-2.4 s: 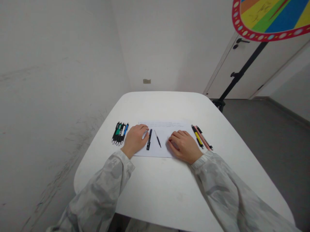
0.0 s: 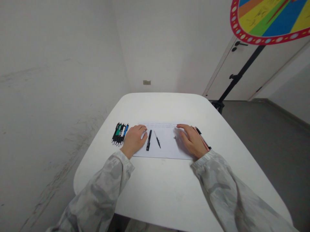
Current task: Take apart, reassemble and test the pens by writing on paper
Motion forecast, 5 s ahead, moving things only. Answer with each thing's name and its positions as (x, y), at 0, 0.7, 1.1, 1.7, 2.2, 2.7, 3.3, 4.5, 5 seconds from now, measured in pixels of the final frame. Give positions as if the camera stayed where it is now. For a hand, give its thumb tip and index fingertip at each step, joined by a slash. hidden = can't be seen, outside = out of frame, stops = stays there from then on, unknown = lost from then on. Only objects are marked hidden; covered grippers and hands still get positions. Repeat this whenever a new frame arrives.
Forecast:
left hand: (146, 133)/(148, 131) (146, 134)/(149, 128) (147, 134)/(148, 128) (147, 134)/(148, 128) (147, 134)/(148, 128) (147, 134)/(149, 128) (155, 142)/(159, 133) (156, 143)/(160, 136) (157, 144)/(159, 142)
right hand: (181, 132)/(176, 126) (170, 143)/(173, 125) (170, 143)/(172, 127) (171, 142)/(171, 128) (171, 141)/(170, 129) (171, 141)/(169, 129) (165, 145)/(159, 137) (163, 148)/(161, 146) (166, 148)/(163, 146)

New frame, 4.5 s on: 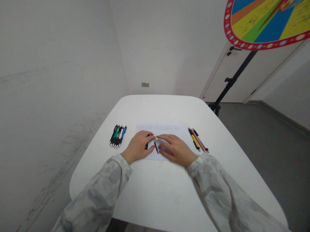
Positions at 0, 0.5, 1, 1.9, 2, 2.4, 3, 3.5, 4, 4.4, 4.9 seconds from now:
thin ink refill: (155, 146) (157, 147) (158, 149) (159, 147) (159, 144) (158, 138) (159, 139) (159, 140) (161, 141) stops
left hand: (153, 146)/(157, 139) (155, 146)/(157, 145) (156, 147)/(158, 147) (158, 146)/(156, 146) (157, 144)/(156, 144) (155, 140)/(156, 138) (156, 141)/(157, 140) (156, 142)/(158, 141) (157, 143)/(159, 142) stops
right hand: (161, 151)/(159, 149) (163, 150)/(161, 148) (165, 149)/(163, 149) (169, 140)/(167, 140) (169, 140)/(168, 140) (171, 140)/(169, 141) (170, 141)/(168, 142) (169, 141)/(167, 142) (168, 142)/(166, 141) (168, 141)/(166, 139) (166, 143)/(165, 143)

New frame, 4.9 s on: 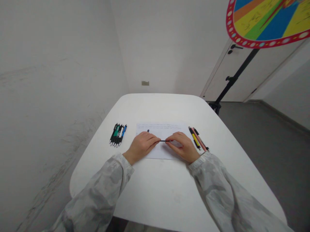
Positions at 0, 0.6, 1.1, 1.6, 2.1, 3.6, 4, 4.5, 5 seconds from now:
black pen barrel: (148, 131) (148, 139) (151, 132) (151, 131) (152, 132) stops
thin ink refill: (162, 141) (164, 136) (173, 130) (172, 132) (171, 133) (169, 135) (168, 137) (166, 139) (168, 136)
left hand: (158, 143)/(161, 141) (150, 138)/(146, 138) (150, 134)/(150, 133) (149, 133)/(150, 132) (150, 134)/(150, 132) stops
right hand: (167, 142)/(166, 142) (173, 138)/(172, 138) (181, 134)/(181, 134) (181, 135)/(181, 134) (180, 135)/(180, 136) (176, 139)/(176, 138) (174, 141)/(174, 141) (172, 147)/(170, 148) (176, 138)/(176, 137)

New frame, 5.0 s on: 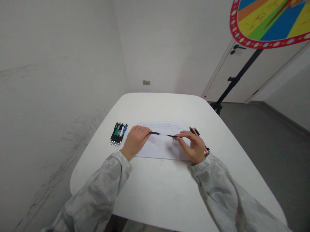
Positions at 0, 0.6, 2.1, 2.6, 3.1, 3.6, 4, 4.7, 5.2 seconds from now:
black pen barrel: (153, 133) (160, 137) (157, 136) (157, 136) (159, 137) (161, 139) stops
left hand: (151, 134)/(152, 134) (157, 138)/(157, 138) (155, 138)/(155, 137) (155, 138)/(156, 136) (156, 139)/(157, 138) stops
right hand: (177, 138)/(176, 137) (170, 141)/(169, 139) (171, 139)/(170, 139) (172, 136)/(170, 136) (171, 138)/(169, 137) (169, 139)/(169, 139) (169, 140)/(168, 137) (171, 138)/(170, 141) (171, 138)/(172, 145)

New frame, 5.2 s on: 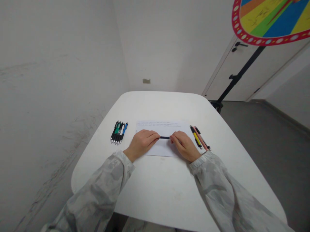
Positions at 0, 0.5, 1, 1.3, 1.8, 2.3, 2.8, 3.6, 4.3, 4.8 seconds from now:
black pen barrel: (162, 137) (162, 137) (163, 137) (163, 139) (163, 139) (163, 139) (162, 137) (151, 131) (164, 139) (184, 127)
left hand: (159, 139)/(160, 138) (159, 139)/(160, 138) (159, 139)/(160, 138) (159, 140)/(161, 138) (159, 140)/(161, 139) (159, 140)/(161, 139) (159, 139)/(159, 135) (153, 131)/(152, 130) (162, 142)/(164, 139) (158, 137)/(159, 137)
right hand: (171, 137)/(172, 144) (171, 137)/(172, 144) (171, 137)/(171, 141) (171, 137)/(172, 142) (170, 137)/(172, 144) (170, 139)/(172, 144) (172, 137)/(173, 143) (169, 140)/(167, 141) (170, 137)/(168, 137) (190, 111)/(187, 117)

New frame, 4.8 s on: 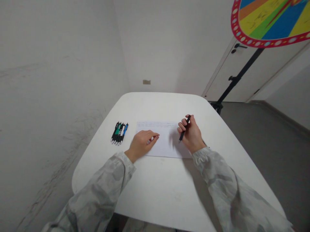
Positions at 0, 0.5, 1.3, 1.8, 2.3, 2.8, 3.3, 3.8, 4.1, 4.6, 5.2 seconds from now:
black pen barrel: (185, 128) (186, 128) (186, 128) (187, 128) (187, 127) (187, 127) (182, 129) (173, 119) (157, 115) (151, 124) (150, 121)
left hand: (158, 138)/(159, 138) (154, 134)/(154, 136) (155, 139)/(155, 139) (157, 147)/(156, 142) (155, 150)/(151, 145) (150, 151)/(143, 148) stops
right hand: (190, 112)/(187, 118) (196, 114)/(196, 126) (196, 116)/(195, 123) (197, 117)/(196, 124) (197, 117)/(195, 124) (196, 117)/(194, 124) (187, 113)/(188, 122) (180, 112)/(173, 118) (149, 111)/(151, 116) (144, 124)/(143, 122) (143, 122)/(144, 127)

